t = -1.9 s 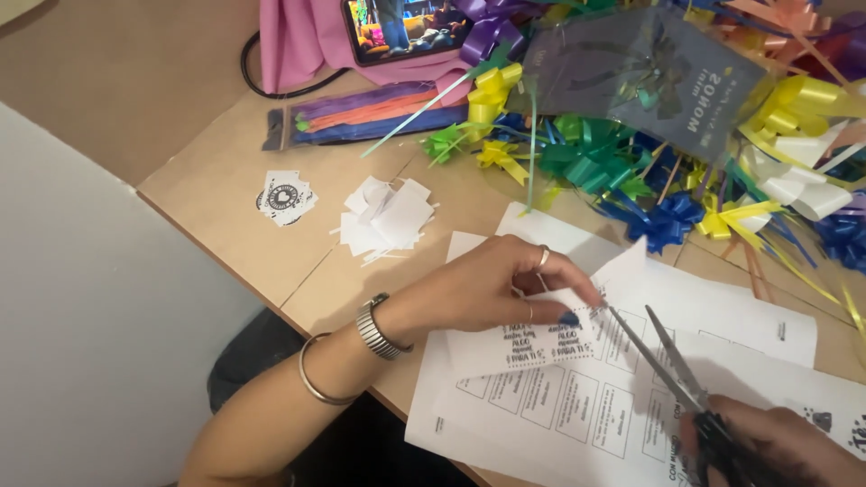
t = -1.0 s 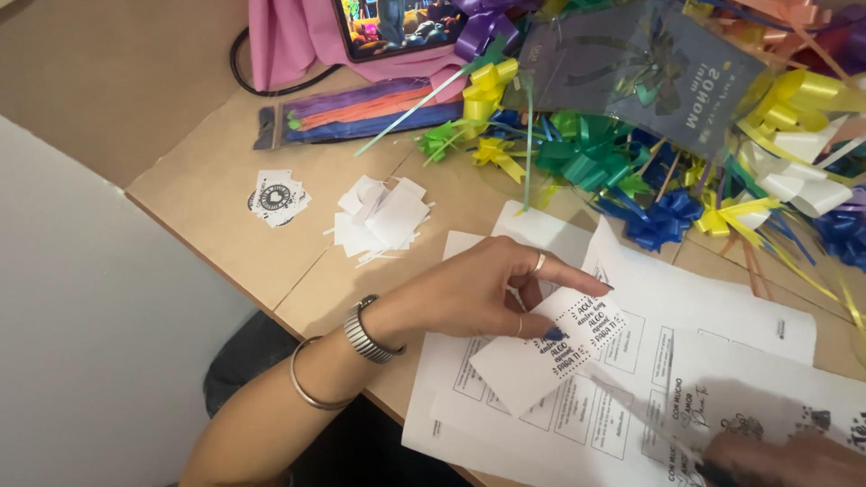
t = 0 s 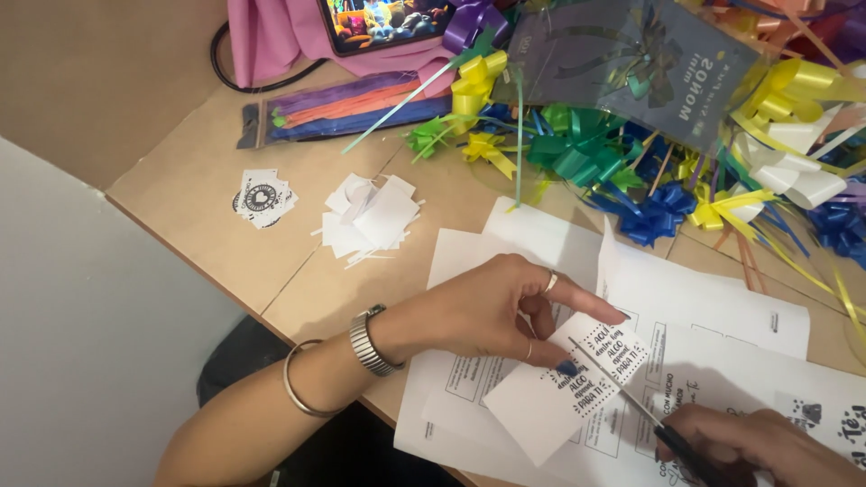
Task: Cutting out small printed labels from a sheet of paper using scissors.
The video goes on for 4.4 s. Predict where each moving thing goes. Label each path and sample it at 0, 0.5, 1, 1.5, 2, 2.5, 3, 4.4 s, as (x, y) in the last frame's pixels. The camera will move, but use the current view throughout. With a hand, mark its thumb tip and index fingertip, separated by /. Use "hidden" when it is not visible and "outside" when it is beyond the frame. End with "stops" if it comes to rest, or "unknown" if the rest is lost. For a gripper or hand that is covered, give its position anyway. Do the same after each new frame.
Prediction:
black-handled scissors: (660, 430) (657, 425) (654, 418) (670, 392) (738, 399) (674, 433) (656, 426) (651, 422)
white paper strip of labels: (567, 386) (568, 386) (568, 374) (580, 342) (585, 302) (585, 316) (594, 344) (594, 345)
left hand: (570, 363)/(619, 325) (571, 365)/(619, 324) (566, 364)/(623, 296) (564, 334)/(616, 241) (548, 305)/(597, 299) (562, 336)/(603, 296) (573, 360)/(616, 320) (575, 362)/(617, 320)
right hand: outside/(655, 464) (663, 484)/(654, 461) (661, 480)/(656, 461) (677, 452)/(664, 432) (745, 456)/(721, 446) outside/(675, 464) outside/(656, 456) outside/(650, 452)

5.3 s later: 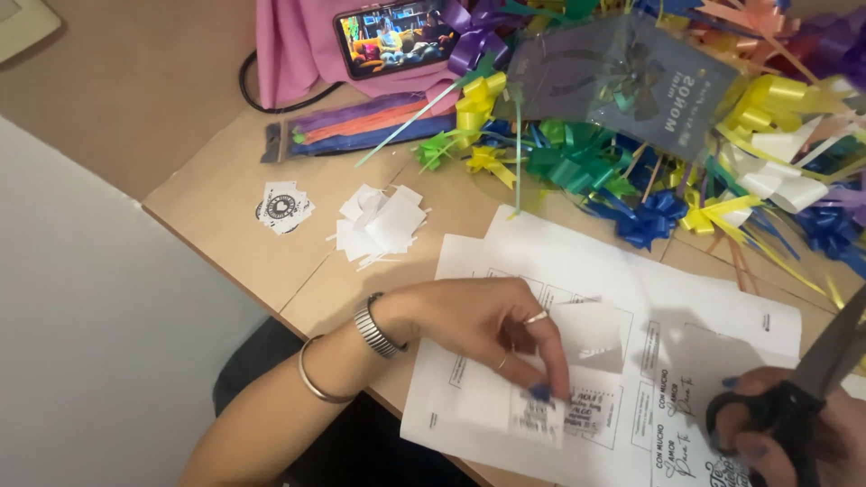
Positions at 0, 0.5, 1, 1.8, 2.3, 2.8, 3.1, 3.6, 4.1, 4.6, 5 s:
black-handled scissors: (796, 403) (770, 367) (772, 365) (786, 375) (751, 376) (800, 389) (665, 425) (675, 402) (674, 406) stops
white paper strip of labels: (562, 403) (566, 373) (576, 384) (646, 357) (638, 346) (618, 271) (604, 252) (643, 324) (653, 342) stops
left hand: (542, 392)/(567, 391) (553, 354)/(571, 333) (602, 344)/(627, 350) (615, 302)/(619, 277) (630, 351)/(656, 286) (597, 276)/(629, 253) (585, 262)/(609, 243) (617, 312)/(622, 245) (619, 323)/(628, 241) (617, 330)/(630, 248) (614, 331)/(627, 245)
right hand: (745, 428)/(743, 385) (710, 410)/(726, 352) (718, 405)/(720, 338) (698, 388)/(735, 354) (676, 396)/(710, 359) (754, 361)/(695, 350) (714, 442)/(710, 449) (652, 467)/(651, 433) (668, 477)/(660, 429) (685, 433)/(658, 427) (690, 449)/(664, 434)

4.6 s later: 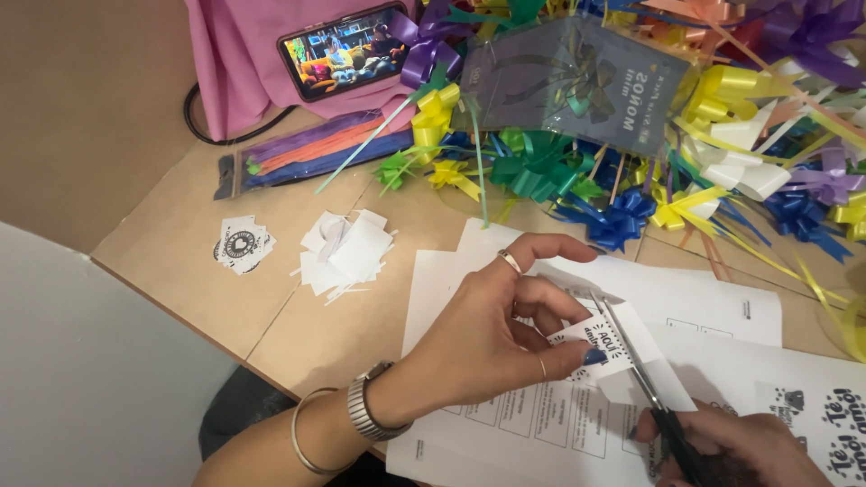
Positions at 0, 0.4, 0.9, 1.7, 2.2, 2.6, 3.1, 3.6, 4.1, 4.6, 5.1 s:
black-handled scissors: (659, 410) (658, 410) (658, 411) (656, 412) (693, 377) (682, 370) (670, 371) (653, 375) (649, 372) (647, 379) (646, 380)
white paper strip of labels: (631, 354) (632, 356) (632, 356) (631, 356) (522, 382) stops
small printed paper label: (597, 346) (596, 349) (595, 349) (595, 350) (548, 315) (218, 251) hidden hidden hidden hidden hidden
left hand: (585, 355)/(591, 264) (582, 356)/(587, 262) (583, 352)/(589, 269) (586, 354)/(592, 271) (553, 336)/(549, 258) (209, 251)/(199, 237) (278, 111)/(252, 60) (322, 99)/(309, 24) (316, 105)/(294, 13) (340, 107)/(299, 19) (315, 84)/(305, 8)
right hand: (674, 438)/(647, 433) (681, 453)/(655, 438) outside/(648, 438) (641, 469)/(655, 459) (671, 423)/(666, 409) (657, 417)/(657, 412) (655, 421)/(644, 401) (643, 422)/(636, 415) (635, 423)/(629, 410) (631, 430)/(629, 420) (634, 437)/(635, 424)

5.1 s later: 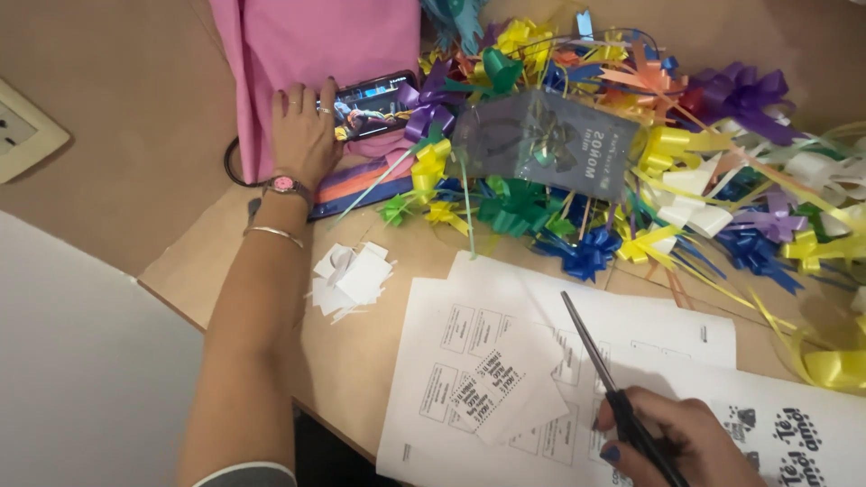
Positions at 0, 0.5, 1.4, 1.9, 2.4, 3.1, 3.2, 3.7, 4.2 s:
black-handled scissors: (614, 395) (616, 392) (628, 397) (628, 395) (628, 395) (614, 410) stops
white paper strip of labels: (503, 395) (503, 395) (509, 388) (505, 385) (509, 369) (519, 284) (514, 273) (548, 305) (555, 308)
small printed paper label: hidden hidden hidden hidden hidden (513, 310) (510, 309) (536, 345) (540, 348)
left hand: (334, 137)/(329, 79) (363, 133)/(344, 79) (540, 411)/(498, 327) (522, 409)/(501, 342) (530, 376)/(526, 353) (513, 299)/(493, 289) (512, 301)/(485, 285) (539, 341)/(512, 305) (543, 347)/(519, 311)
right hand: (603, 448)/(605, 436) (609, 442)/(602, 430) (616, 454)/(606, 436) (614, 449)/(607, 434) (613, 452)/(607, 435) (604, 464)/(602, 457) (605, 463)/(608, 462) (602, 471)/(599, 456) (604, 469)/(602, 456)

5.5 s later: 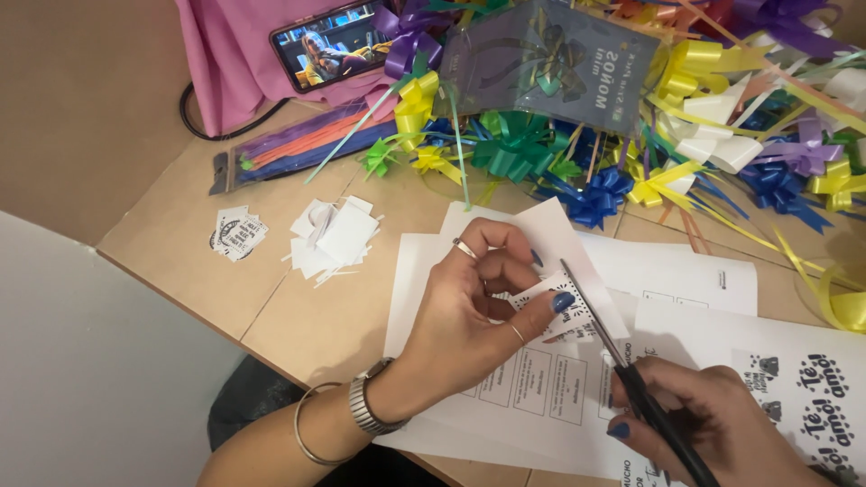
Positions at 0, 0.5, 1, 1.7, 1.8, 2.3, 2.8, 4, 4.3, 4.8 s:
black-handled scissors: (624, 369) (630, 362) (631, 358) (635, 369) (642, 369) (636, 377) (630, 375) stops
white paper strip of labels: (566, 257) (542, 236) (549, 231) (543, 239) (554, 232) hidden hidden hidden hidden hidden
small printed paper label: (552, 306) (473, 273) (226, 236) (238, 235) stops
small printed paper label: hidden (567, 323) (567, 323) (566, 325) (572, 307) (512, 254) (548, 304) stops
left hand: (557, 302)/(526, 262) (480, 288)/(457, 251) (215, 245)/(192, 227) (582, 343)/(586, 317) (601, 316)/(596, 312) (524, 248)/(490, 215) (557, 298)/(526, 256) (562, 306)/(533, 255) (563, 305)/(544, 284) (563, 305)/(534, 254)
right hand: (611, 427)/(612, 412) (623, 413)/(619, 398) (620, 404)/(623, 395) (624, 419)/(618, 405) (625, 421)/(624, 408) (623, 432)/(613, 423) (621, 437)/(615, 422) (622, 441)/(618, 427) (619, 441)/(623, 431) (615, 438)/(626, 428)

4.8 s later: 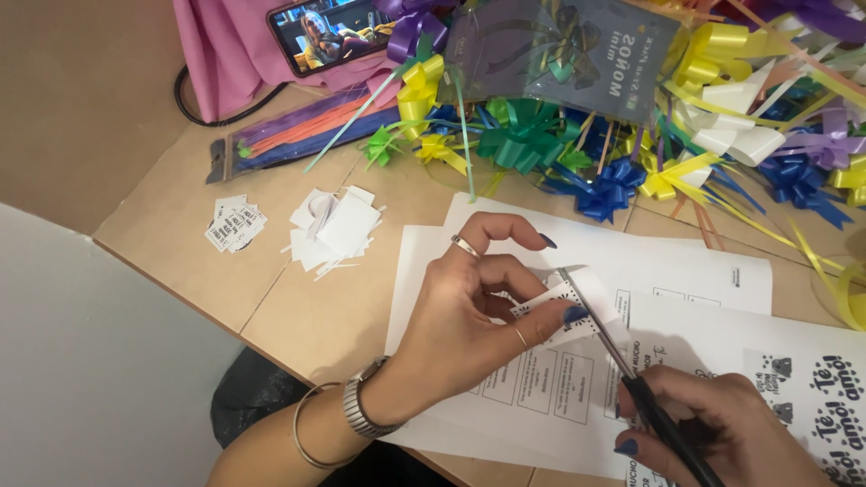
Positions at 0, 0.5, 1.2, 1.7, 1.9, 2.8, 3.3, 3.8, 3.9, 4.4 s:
black-handled scissors: (632, 380) (636, 366) (615, 366) (602, 355) (609, 358) (604, 363) (609, 425) stops
small printed paper label: (556, 314) (545, 300) (213, 230) (216, 225) (216, 227) (200, 240) (133, 281) stops
left hand: (568, 308)/(538, 253) (562, 298)/(525, 242) (212, 234)/(187, 219) (217, 228)/(191, 225) (217, 228)/(195, 227) (212, 236)/(198, 236) (402, 362)/(336, 288) outside/(296, 370) outside/(264, 372) (340, 433)/(304, 368)
right hand: (617, 438)/(629, 428) (620, 428)/(622, 414) (633, 423)/(632, 365) (670, 412)/(629, 343) (673, 406)/(639, 343) (665, 447)/(652, 375) outside/(594, 440) outside/(712, 475) outside/(713, 464) outside/(658, 428)

